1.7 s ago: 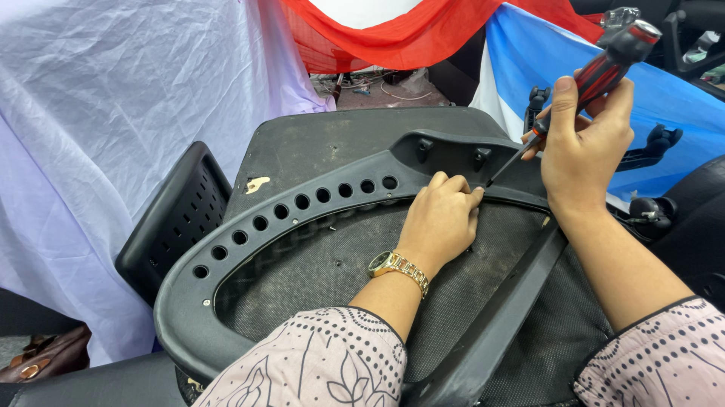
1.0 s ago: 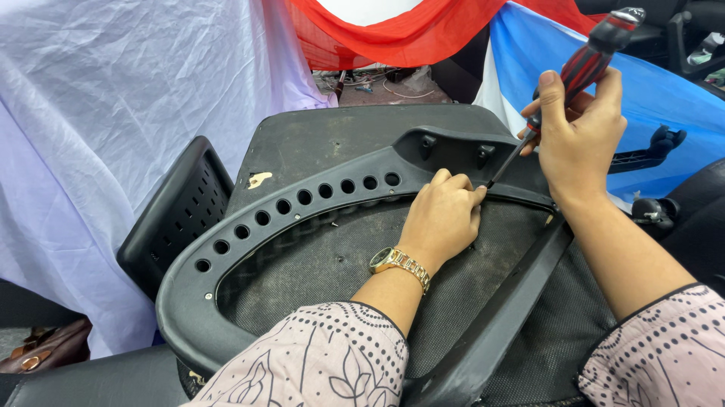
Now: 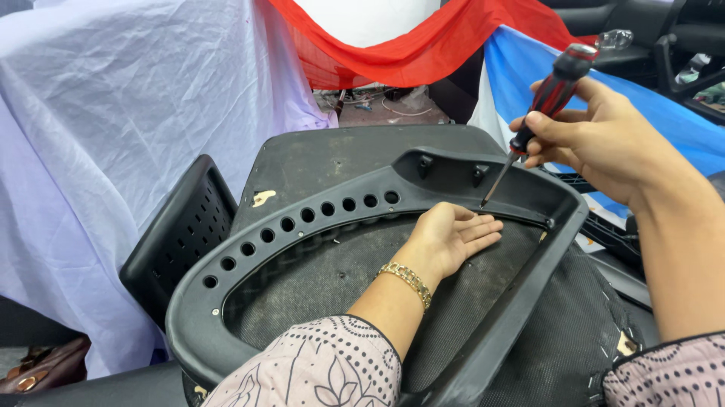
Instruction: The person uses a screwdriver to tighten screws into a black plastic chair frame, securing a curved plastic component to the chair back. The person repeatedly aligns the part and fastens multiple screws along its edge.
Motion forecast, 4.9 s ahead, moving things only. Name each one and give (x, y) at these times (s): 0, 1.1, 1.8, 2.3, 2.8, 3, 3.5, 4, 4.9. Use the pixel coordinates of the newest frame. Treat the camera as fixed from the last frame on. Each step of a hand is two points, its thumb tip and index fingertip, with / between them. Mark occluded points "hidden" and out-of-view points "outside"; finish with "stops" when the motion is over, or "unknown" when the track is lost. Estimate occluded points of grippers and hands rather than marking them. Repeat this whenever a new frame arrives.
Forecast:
red and black screwdriver: (546, 102) (514, 115) (512, 112) (508, 111) (492, 105) (484, 102) (484, 107) (487, 108) (489, 109)
black plastic armrest frame with holes: (381, 187) (376, 189) (375, 189) (372, 188) (356, 187) (349, 186) (352, 186) (358, 187) (360, 186)
left hand: (467, 214)/(484, 218) (446, 196)/(477, 223) (447, 197)/(475, 222) (446, 197)/(473, 222) (428, 190)/(457, 215) (421, 189)/(451, 211) (425, 190)/(456, 213) (430, 192)/(460, 217) (433, 192)/(463, 217)
right hand: (530, 117)/(533, 95) (503, 114)/(535, 60) (516, 89)/(519, 55) (513, 89)/(520, 56) (501, 76)/(510, 47) (499, 84)/(490, 43) (484, 82)/(494, 44) (491, 80)/(501, 50) (496, 89)/(510, 56)

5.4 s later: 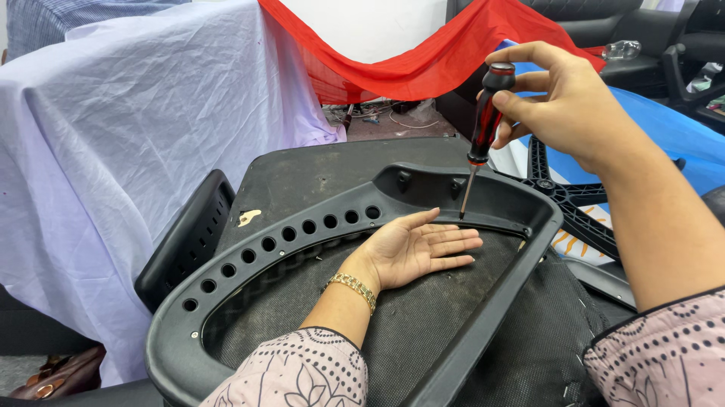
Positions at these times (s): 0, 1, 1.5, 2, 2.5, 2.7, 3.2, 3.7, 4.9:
right hand: (494, 103)/(490, 64) (497, 99)/(512, 72) (493, 101)/(513, 78) (502, 106)/(495, 81) (495, 102)/(516, 68) (501, 104)/(496, 64) (489, 104)/(508, 71) (489, 109)/(497, 80) (481, 109)/(487, 59)

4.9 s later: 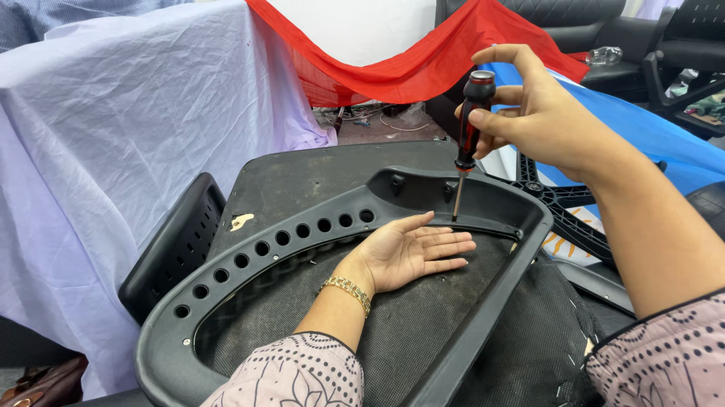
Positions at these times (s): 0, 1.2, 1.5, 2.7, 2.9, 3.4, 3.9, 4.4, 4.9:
right hand: (471, 116)/(475, 67) (482, 109)/(497, 84) (471, 111)/(485, 82) (489, 107)/(486, 62) (485, 109)/(489, 77) (486, 104)/(480, 70) (481, 109)/(487, 74) (462, 107)/(490, 79) (474, 105)/(471, 59)

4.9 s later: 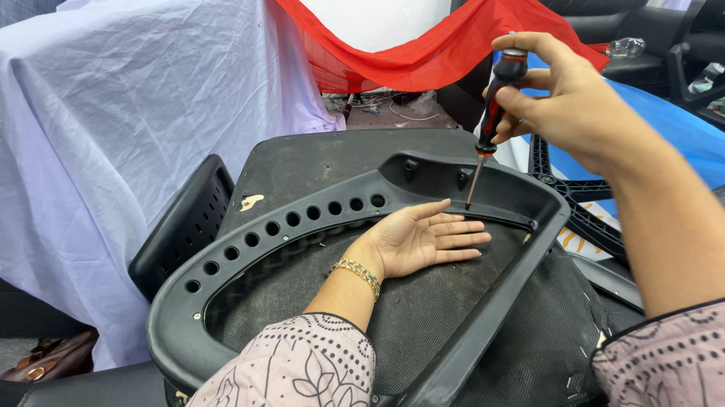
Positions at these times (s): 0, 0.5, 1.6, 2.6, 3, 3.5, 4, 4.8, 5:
red and black screwdriver: (494, 111) (496, 113) (508, 114) (516, 117) (517, 112) (510, 114) (527, 122) (500, 122) (500, 122)
left hand: (443, 197)/(473, 221) (447, 199)/(476, 223) (448, 200)/(477, 222) (447, 200)/(475, 223) (445, 198)/(475, 221) (448, 201)/(476, 224) (452, 211)/(459, 226) (446, 218)/(460, 221) (446, 220)/(458, 222)
right hand: (497, 94)/(496, 46) (500, 92)/(504, 54) (521, 92)/(512, 60) (519, 92)/(555, 72) (530, 89)/(526, 54) (518, 92)/(531, 59) (539, 90)/(553, 61) (500, 95)/(509, 59) (498, 93)/(519, 56)

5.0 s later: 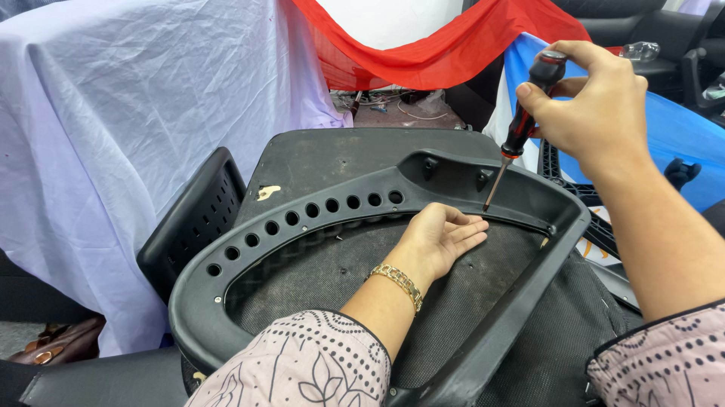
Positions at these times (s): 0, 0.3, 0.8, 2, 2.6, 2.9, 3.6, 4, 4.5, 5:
red and black screwdriver: (522, 121) (533, 117) (545, 115) (535, 116) (522, 117) (520, 121) hidden hidden hidden hidden
black plastic armrest frame with holes: (385, 187) (383, 184) (392, 178) (396, 180) stops
left hand: (460, 218)/(470, 221) (458, 213)/(474, 218) (454, 208)/(481, 218) (451, 207)/(481, 220) (446, 207)/(470, 219) (447, 208)/(473, 222) (466, 197)/(470, 222) (437, 127)/(445, 159) (388, 88)/(415, 115) (356, 116)/(358, 119)
right hand: (523, 91)/(547, 54) (532, 90)/(568, 62) (559, 96)/(548, 54) (536, 92)/(574, 60) (531, 102)/(529, 75) (525, 101)/(544, 71) (689, 142)/(676, 176) outside (704, 99)/(690, 143) (555, 63)/(541, 114)

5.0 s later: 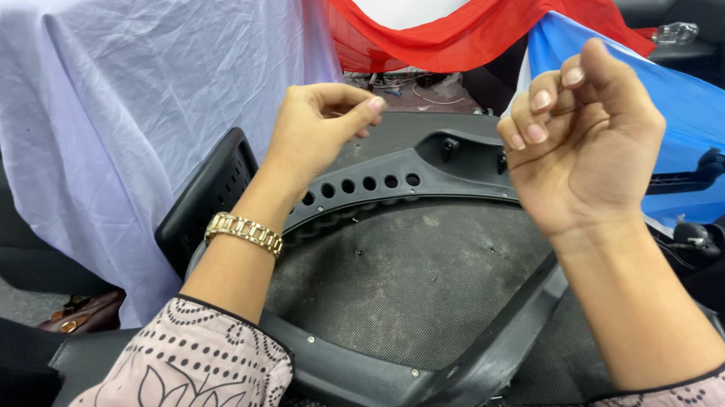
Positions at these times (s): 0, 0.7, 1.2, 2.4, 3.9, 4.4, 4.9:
black plastic armrest frame with holes: (401, 168) (405, 170) (407, 158) (361, 164) (267, 214) (258, 219) (262, 211)
left hand: (381, 101)/(382, 104) (332, 226)/(343, 152) (324, 209)/(333, 160) (237, 208)/(218, 186) (416, 192)/(402, 207) (402, 178)/(387, 184) (405, 235)/(381, 224)
right hand: (596, 48)/(578, 102) (435, 149)/(428, 143) (363, 225)/(361, 214) (567, 170)/(558, 192) (435, 178)/(426, 194) (476, 212)/(468, 231) (459, 229)/(457, 247)

